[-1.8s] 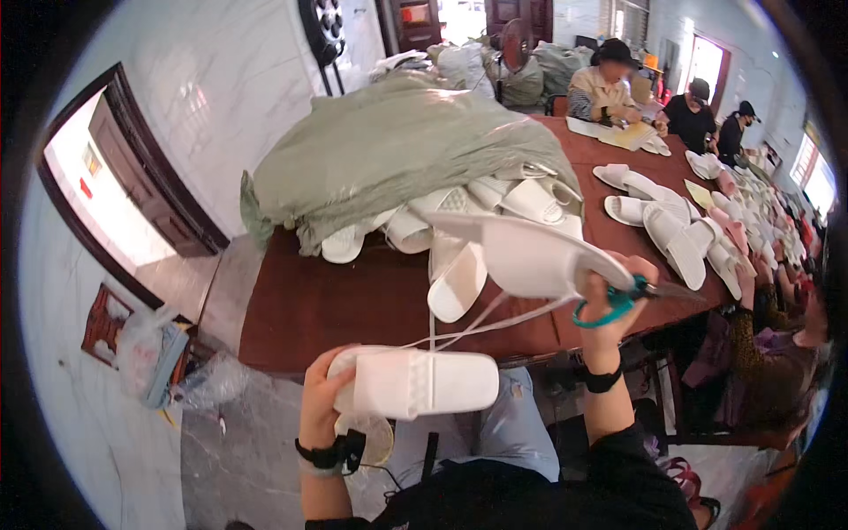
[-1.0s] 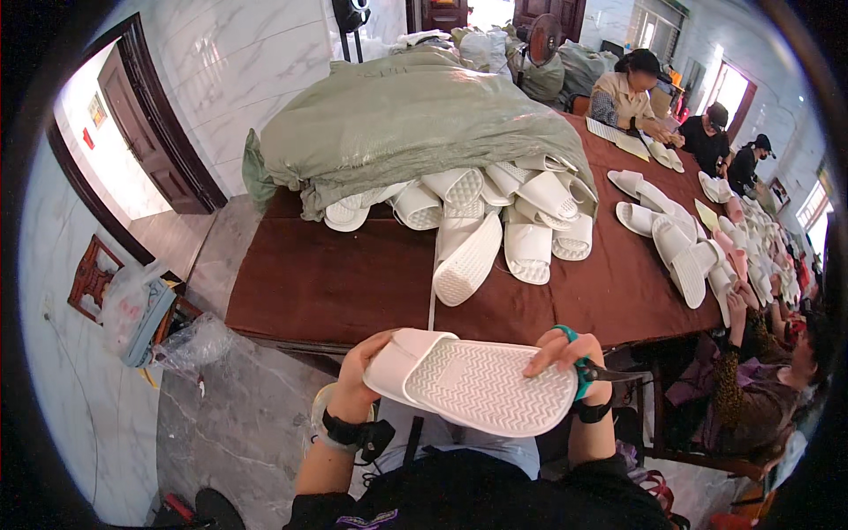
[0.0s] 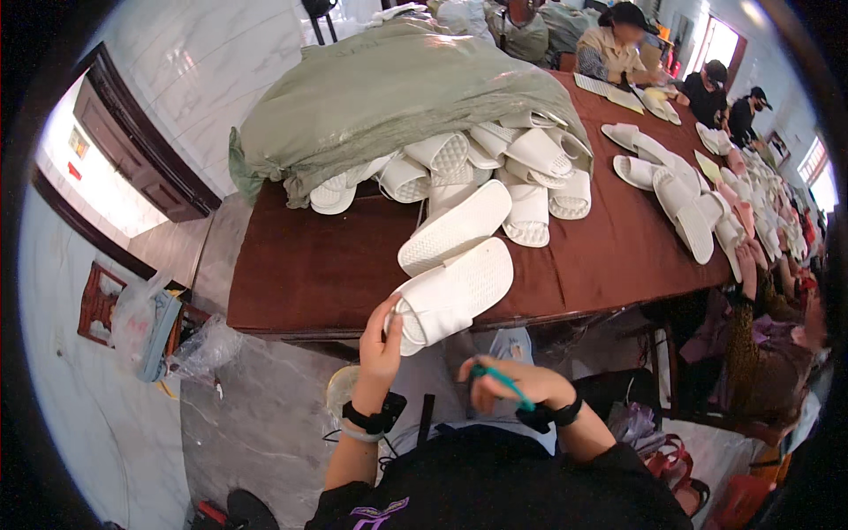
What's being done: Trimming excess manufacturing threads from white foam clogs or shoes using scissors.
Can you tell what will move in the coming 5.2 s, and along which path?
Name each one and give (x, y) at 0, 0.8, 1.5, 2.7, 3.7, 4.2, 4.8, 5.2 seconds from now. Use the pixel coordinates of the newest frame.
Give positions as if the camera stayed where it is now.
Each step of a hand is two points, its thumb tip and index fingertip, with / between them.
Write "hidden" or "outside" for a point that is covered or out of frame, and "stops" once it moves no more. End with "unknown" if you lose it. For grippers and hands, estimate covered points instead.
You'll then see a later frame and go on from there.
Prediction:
teal-handled scissors: (493, 378) (475, 375) (483, 374) (543, 336) (562, 307) (627, 307) (655, 233) (575, 288)
white foam slipper: (450, 294) (468, 295) (474, 295) (438, 309) (514, 198) (604, 203) (717, 198) (717, 198)
white foam slipper: (458, 309) hidden hidden (434, 335) (549, 247) (620, 247) (688, 212) hidden
thin white plastic string: (395, 313) (432, 334) (434, 335) (326, 311) hidden hidden hidden hidden
left hand: (395, 315)/(396, 296) (421, 339)/(418, 324) (426, 341)/(424, 327) (291, 301)/(291, 293) (245, 411)/(245, 411) (296, 377)/(293, 375) (313, 332)/(304, 322) (439, 265)/(425, 242)
right hand: (490, 376)/(470, 373) (458, 384)/(466, 369) (469, 385)/(476, 364) (525, 326)/(515, 312) (573, 283)/(557, 273) (638, 287)/(626, 274) (667, 215)/(662, 215) (562, 283)/(563, 272)

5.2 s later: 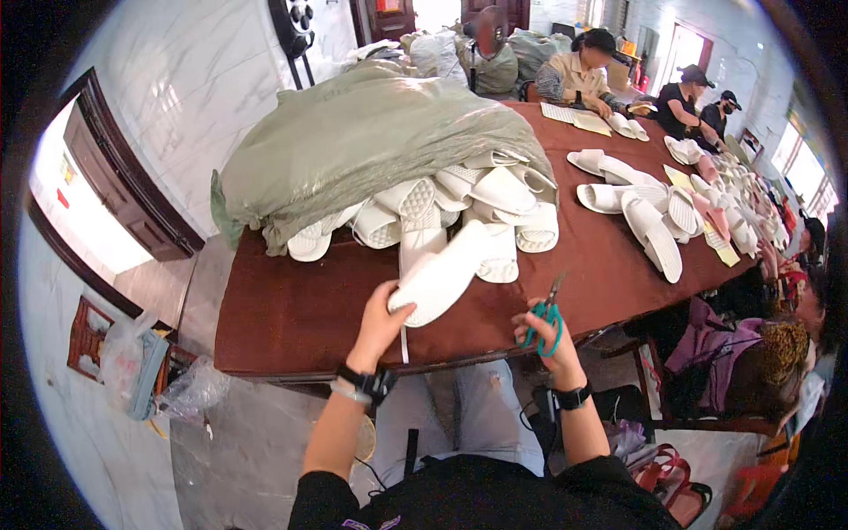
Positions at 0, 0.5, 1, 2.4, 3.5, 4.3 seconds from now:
teal-handled scissors: (545, 318) (517, 329) (481, 302) (487, 275) (501, 292) (561, 328)
white foam slipper: (439, 276) (430, 380) (343, 424) (359, 346) (389, 405) (351, 380)
white foam slipper: (496, 252) (496, 252) (446, 305) (466, 294) (445, 323) (484, 307)
thin white plastic string: hidden (367, 319) (345, 340) (449, 345) (374, 343) (466, 339)
left hand: (412, 306)/(398, 284) (352, 404)/(342, 376) (266, 423)/(254, 399) (292, 384)/(286, 359) (313, 414)/(302, 390) (287, 387)/(290, 369)
right hand: (531, 315)/(532, 304) (500, 335)/(496, 325) (473, 309)/(478, 282) (490, 280)/(493, 263) (476, 298)/(487, 282) (535, 316)/(558, 313)

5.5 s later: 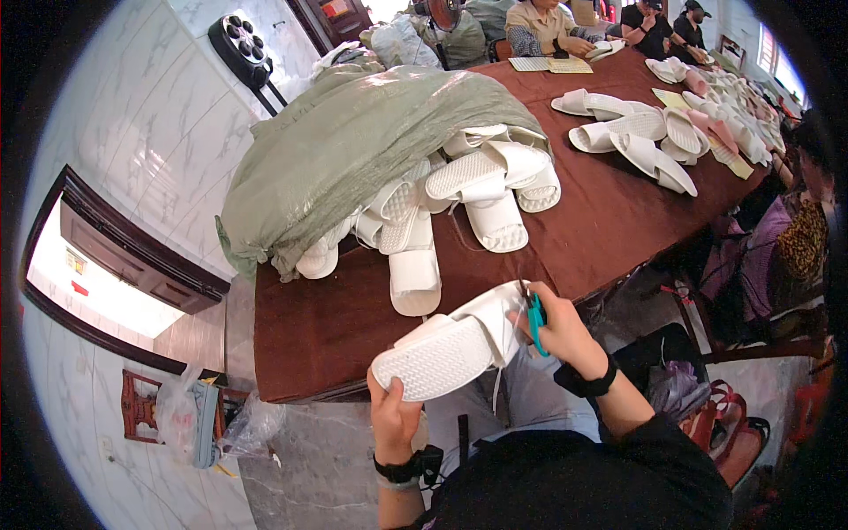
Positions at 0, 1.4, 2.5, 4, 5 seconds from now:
teal-handled scissors: (534, 315) (541, 335) (547, 335) (642, 180) (568, 240)
white foam slipper: (440, 358) (390, 362) (444, 323) (648, 123) hidden
white foam slipper: (493, 311) (451, 303) (499, 347) (640, 134) hidden
thin white plastic string: (500, 378) (502, 281) hidden hidden hidden
left hand: (396, 378)/(390, 355) (364, 403)/(347, 380) (463, 382)/(450, 357) (288, 490)/(284, 493) (351, 446)/(347, 443)
right hand: (514, 319)/(524, 288) (521, 366)/(508, 343) (515, 354)/(516, 320) (642, 160)/(637, 157) (563, 248)/(565, 226)

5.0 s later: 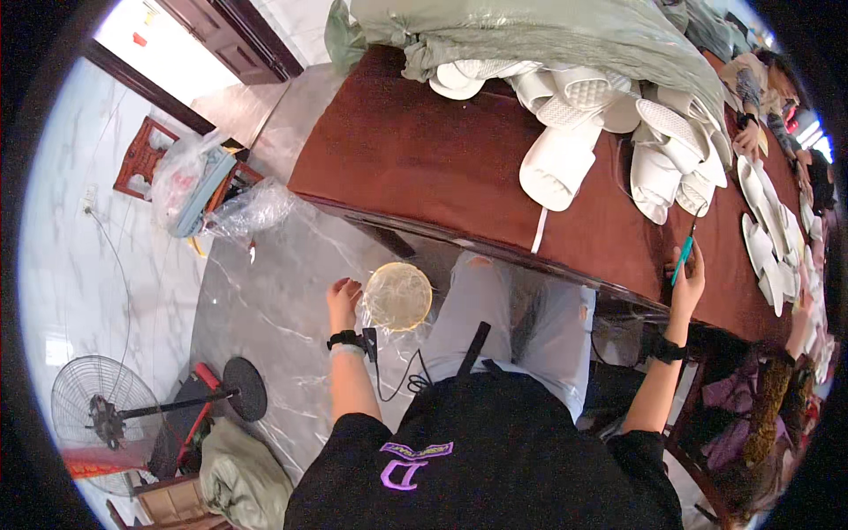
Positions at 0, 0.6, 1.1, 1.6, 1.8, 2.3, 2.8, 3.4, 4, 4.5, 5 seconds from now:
teal-handled scissors: (685, 252) (689, 259) (682, 256) (678, 257) (661, 256) (674, 249) (693, 279) (626, 280) (660, 319) (647, 331) (647, 295)
white foam slipper: (560, 162) (560, 162) (574, 162) (588, 234) (525, 258) (490, 267) (533, 307) (543, 351) (584, 254) (564, 266) (556, 270)
white foam slipper: hidden hidden hidden (752, 191) (752, 191) (744, 223) (775, 367) (675, 370) (630, 225) (588, 229) (571, 231)
thin white plastic string: hidden hidden hidden (613, 240) (573, 269) (574, 289) hidden hidden (630, 242) (629, 269) (613, 217)
left hand: (349, 281)/(346, 275) (340, 242)/(323, 235) (578, 162)/(562, 147) (566, 245)/(559, 210) (501, 281)/(491, 232) (464, 292)/(454, 238) (490, 336)/(521, 272) (515, 352)/(535, 289) (529, 264)/(518, 195) (508, 279)/(498, 207) (500, 299)/(485, 206)
right hand: (678, 254)/(691, 240) (681, 259)/(697, 246) (674, 265)/(689, 249) (670, 258)/(687, 244) (653, 249)/(674, 243) (664, 230)/(677, 225) (674, 274)/(687, 256) (619, 288)/(632, 263) (673, 317)/(637, 292) (678, 336)/(601, 336) (663, 274)/(633, 283)

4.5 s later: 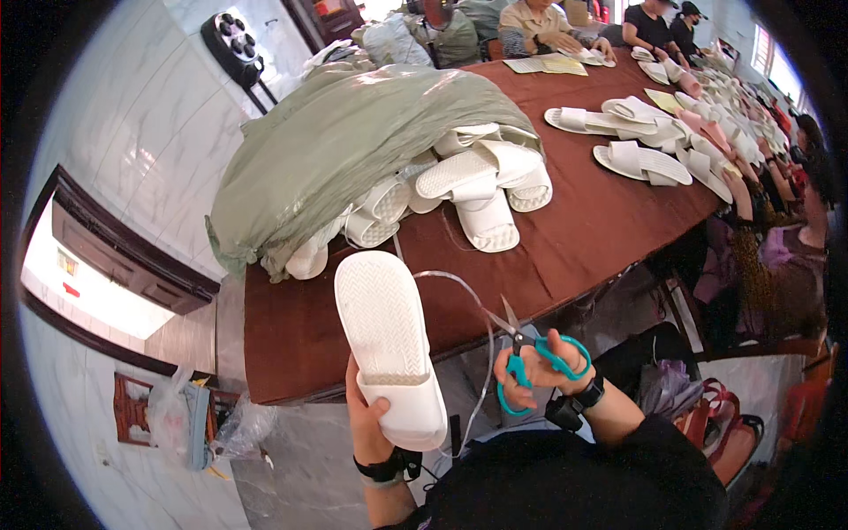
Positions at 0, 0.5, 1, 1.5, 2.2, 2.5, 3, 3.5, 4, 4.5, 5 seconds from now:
teal-handled scissors: (527, 351) (519, 320) (518, 350) (546, 313) (629, 219) (632, 172) (577, 232) (584, 233) (583, 240) stops
white foam slipper: (404, 371) (396, 379) (455, 426) (460, 323) (576, 193) (643, 136) hidden hidden hidden hidden hidden
white foam slipper: (388, 344) (385, 351) (484, 358) (548, 271) (633, 173) (660, 124) hidden hidden hidden hidden hidden
pair of white foam slippers: (469, 171) (469, 171) (469, 171) (469, 171) (469, 171) (469, 171) (469, 171) (469, 171) (469, 171) (476, 175) (454, 251)
thin white plastic string: (485, 318) (443, 295) (455, 335) (465, 371) hidden hidden hidden hidden hidden hidden hidden
left hand: (385, 399)/(365, 351) (385, 415)/(356, 356) (463, 411)/(427, 346) (475, 406)/(483, 370) (252, 444)/(266, 452) (278, 464)/(292, 476) (319, 449)/(324, 445) (350, 449)/(347, 452) (296, 362)/(286, 352) (430, 176)/(445, 190) (410, 314)/(418, 293)
right hand: (556, 332)/(496, 383) (524, 292)/(496, 324) (483, 371)/(477, 316) (529, 293)/(524, 276) (630, 194)/(628, 186) (637, 154)/(628, 153) (566, 221)/(568, 211) (579, 221)/(575, 212) (577, 229)/(579, 218) (568, 233)/(571, 223) (574, 233)/(571, 221)

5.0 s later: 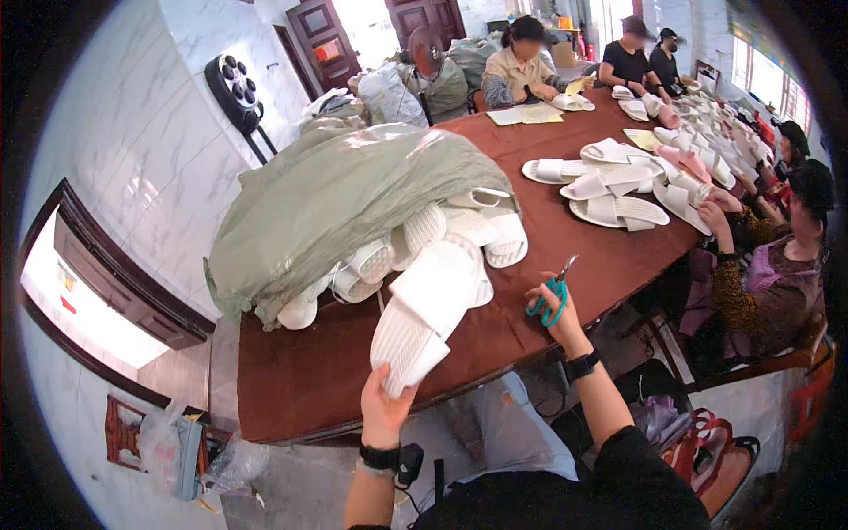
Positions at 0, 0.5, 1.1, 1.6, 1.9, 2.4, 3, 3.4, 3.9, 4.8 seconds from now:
teal-handled scissors: (553, 294) (524, 387) (483, 418) (455, 402) (459, 397) (495, 374) (507, 382) (587, 316) (617, 191) (546, 295)
pair of white foam slippers: (424, 311) (424, 398) (447, 468) (444, 468) (445, 469) (415, 445) (432, 399) (528, 312) (616, 161) (566, 193)
thin white plastic string: hidden (393, 372) (431, 414) (426, 423) (438, 416) (360, 398) (347, 404) (381, 396) (249, 510) hidden
left hand: (386, 370)/(395, 349) (367, 433)/(362, 403) (397, 463)/(403, 429) (396, 461)/(401, 428) (399, 462)/(401, 430) (365, 447)/(361, 417) (342, 417)/(355, 419) (248, 446)/(252, 440) (260, 525)/(258, 516) (331, 491)/(328, 488)
right hand: (543, 285)/(542, 273) (493, 378)/(479, 369) (490, 445)/(452, 427) (453, 421)/(438, 391) (458, 414)/(440, 392) (496, 385)/(478, 365) (479, 386)/(475, 370) (575, 297)/(561, 288) (618, 177)/(612, 176) (533, 292)/(535, 278)

